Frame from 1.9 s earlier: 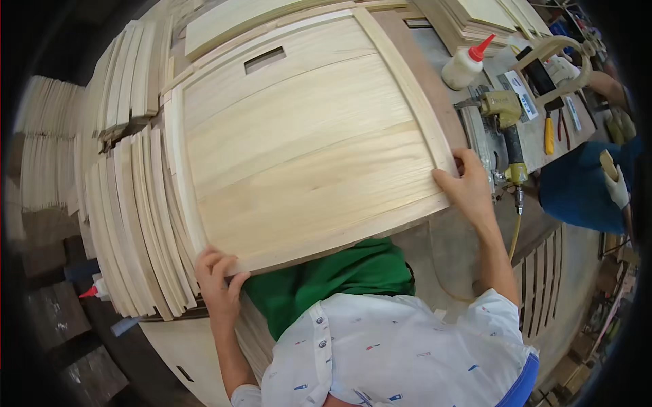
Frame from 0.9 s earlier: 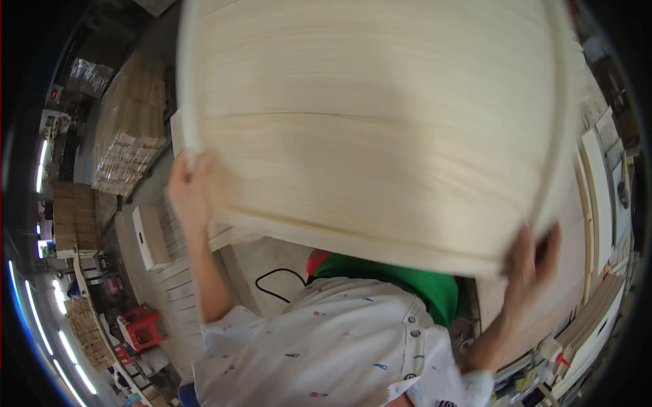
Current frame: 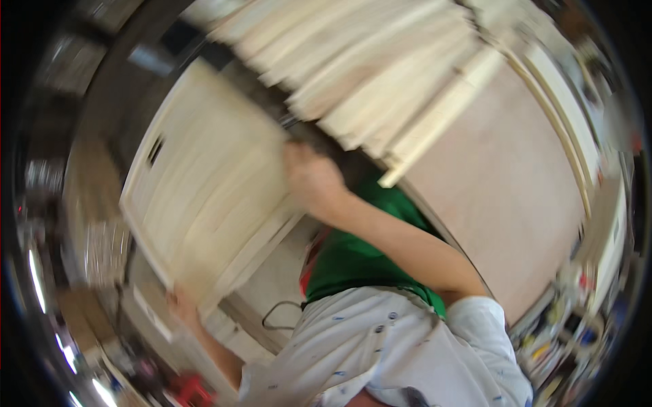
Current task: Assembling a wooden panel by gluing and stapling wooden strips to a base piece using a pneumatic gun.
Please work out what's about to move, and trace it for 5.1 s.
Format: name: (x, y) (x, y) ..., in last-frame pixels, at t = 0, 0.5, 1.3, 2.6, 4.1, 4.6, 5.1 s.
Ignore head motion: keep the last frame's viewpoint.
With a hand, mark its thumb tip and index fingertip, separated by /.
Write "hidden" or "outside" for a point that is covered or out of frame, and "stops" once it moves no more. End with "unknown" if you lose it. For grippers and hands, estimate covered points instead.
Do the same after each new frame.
framed wooden panel with handle slot: (209, 183) (219, 168) stops
narrow wooden board with handle slot: (611, 244) (611, 244) (611, 225) (542, 132) (532, 131) stops
plain wide wooden board: (565, 102) (565, 102) (565, 102) (565, 102) (537, 170) (516, 164) (485, 218)
plain wide wooden board: hidden hidden hidden hidden (513, 170) (500, 162) (502, 164)
left hand: (176, 290)/(168, 293) (390, 188)/(397, 175) (455, 183)/(463, 180) (497, 110)/(503, 101) (458, 104)/(453, 81) (452, 114)/(445, 93) (409, 171)/(410, 147)
right hand: (290, 177)/(287, 158) (518, 183)/(521, 172) (607, 211)/(609, 217) (533, 160)/(538, 145) (563, 250)/(566, 245) (543, 249)/(545, 245) (523, 295)/(526, 291)

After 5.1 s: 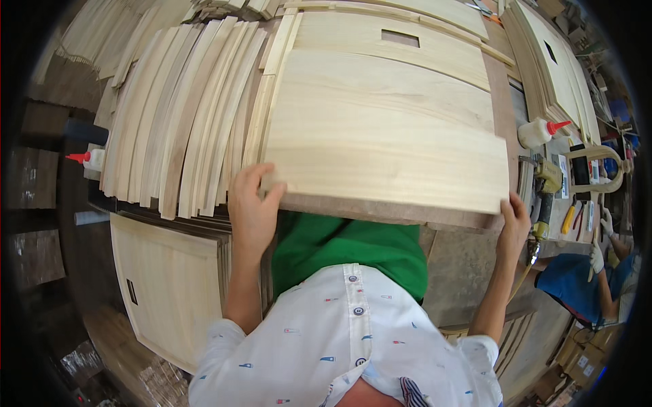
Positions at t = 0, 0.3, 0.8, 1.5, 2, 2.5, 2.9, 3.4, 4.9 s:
plain wide wooden board: (392, 163) (387, 164) (395, 172) (388, 169) (387, 172) (387, 172) (370, 160) stops
white glue bottle with red nozzle: (536, 133) (536, 133) (536, 133) (536, 133) (536, 133) (536, 133) (536, 133) (536, 133) (364, 87)
left hand: (280, 183)/(268, 163) (283, 190)/(273, 171) (290, 113)/(276, 97) (327, 156)/(321, 128) (349, 211)/(349, 165) (359, 213)/(358, 171) (361, 212)/(363, 170) (348, 211)/(350, 167) (366, 123)/(328, 102)
right hand: (504, 199)/(507, 191) (496, 210)/(498, 203) (492, 147)/(496, 140) (493, 154)/(496, 146) (494, 172)/(497, 163) (499, 152)/(501, 145) (501, 160)/(505, 150) (524, 147)/(537, 146) (394, 89)/(365, 83)

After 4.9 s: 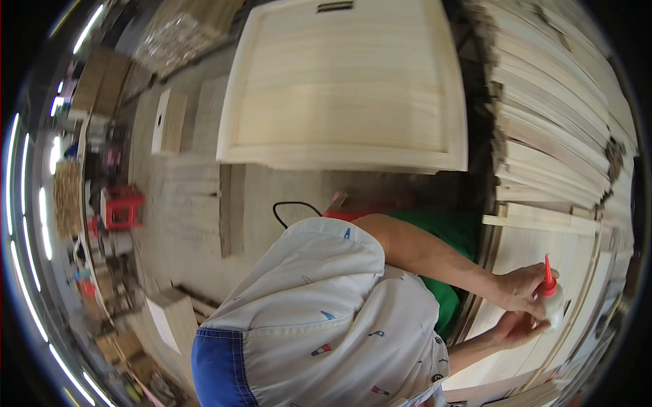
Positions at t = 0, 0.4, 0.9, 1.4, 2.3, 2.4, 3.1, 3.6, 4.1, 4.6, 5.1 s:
white glue bottle with red nozzle: (551, 303) (556, 313) (551, 276) (546, 271) (571, 273) (575, 274) (597, 275) (607, 273) (609, 272) (592, 317) (558, 371)
left hand: (538, 316)/(550, 280) (488, 308)/(494, 300) (485, 309)/(502, 299) (483, 308)/(497, 298) (481, 306)/(500, 300) (481, 305)/(500, 300) (480, 304)/(497, 299) (479, 302)/(495, 299) (479, 299)/(494, 296) (478, 293)/(493, 292) (478, 289)/(494, 289)
right hand: (546, 327)/(550, 299) (551, 326)/(556, 301) (547, 286)/(555, 274) (541, 277)/(550, 268) (568, 276)/(573, 270) (573, 276)/(577, 270) (596, 272)/(600, 270) (605, 267)/(609, 269) (608, 262)/(611, 266) (594, 308)/(596, 313) (562, 365)/(563, 372)

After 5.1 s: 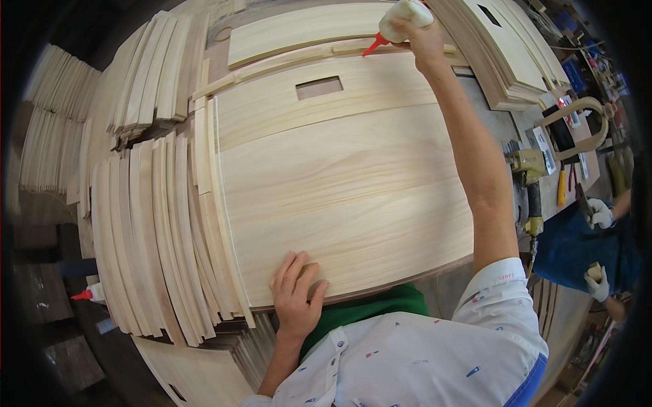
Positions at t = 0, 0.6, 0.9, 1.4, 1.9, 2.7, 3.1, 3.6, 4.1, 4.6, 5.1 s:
white glue bottle with red nozzle: (403, 20) (451, 29) (459, 40) (481, 71) (504, 120) (528, 218) (520, 243) (497, 252) stops
left hand: (323, 284)/(316, 269) (319, 285)/(312, 269) (318, 284)/(311, 268) (318, 279)/(311, 263) (318, 276)/(311, 259) (316, 274)/(308, 258) (304, 272)/(298, 255) (275, 229)/(278, 196) (271, 227)/(278, 188) stops
right hand: (392, 20)/(401, 6) (445, 23)/(452, 16) (454, 32)/(463, 27) (479, 63)/(484, 58) (503, 113)/(505, 104) (528, 218)/(530, 203) (527, 247)/(522, 229) (505, 260)/(498, 235) (504, 261)/(496, 239) (501, 262)/(493, 239) (508, 262)/(498, 240)

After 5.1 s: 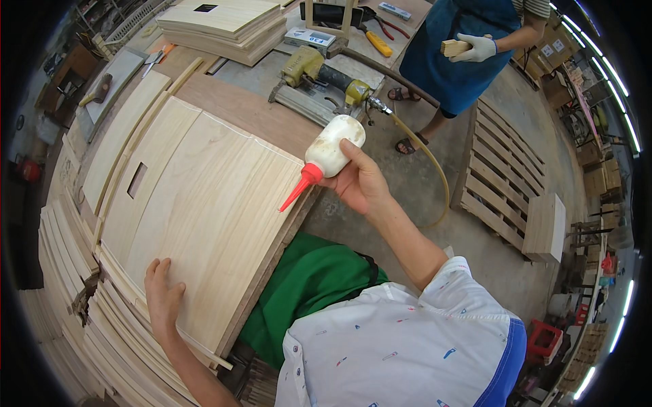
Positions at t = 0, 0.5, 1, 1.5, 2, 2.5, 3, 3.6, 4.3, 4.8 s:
white glue bottle with red nozzle: (334, 147) (334, 147) (339, 144) (340, 148) (338, 148) (238, 207) (189, 301) (194, 305) (307, 145) (366, 85)
right hand: (343, 141)/(326, 137) (348, 137)/(328, 136) (357, 134)/(334, 133) (358, 137)/(335, 135) (347, 143)/(329, 139) (243, 213)/(233, 191) (195, 313)/(182, 282) (201, 321)/(184, 284) (304, 163)/(298, 131) (364, 83)/(359, 68)

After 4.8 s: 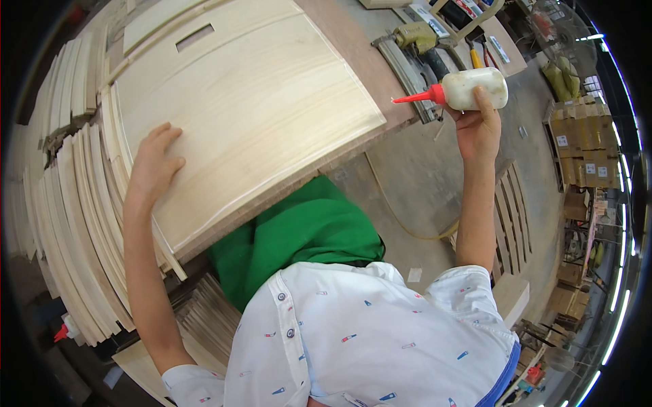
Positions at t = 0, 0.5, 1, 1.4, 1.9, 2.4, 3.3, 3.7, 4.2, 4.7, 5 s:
white glue bottle with red nozzle: (472, 91) (454, 24) (391, 11) (370, 6) stops
thin pale wooden strip: hidden hidden hidden hidden hidden (74, 74) (64, 81) (92, 147) (111, 175) (115, 174) (107, 173)
left hand: (174, 162)/(175, 130) (178, 160)/(178, 135) (136, 207)/(130, 195) (91, 231)/(77, 224) (88, 231)/(77, 227) (80, 182)/(71, 176) (72, 117)/(75, 116) (139, 242)/(139, 232) (180, 265)/(150, 252) (177, 257)/(152, 247) (179, 255)/(157, 246)
right hand: (478, 88)/(475, 75) (454, 17)/(448, 8) (395, 18)/(388, 7) (344, 8)/outside (370, 56)/(366, 45) (340, 44)/(336, 35) (307, 41)/(304, 36) (119, 106)/(128, 96) (131, 152)/(134, 133) (133, 148)/(135, 131) (137, 141)/(139, 128)

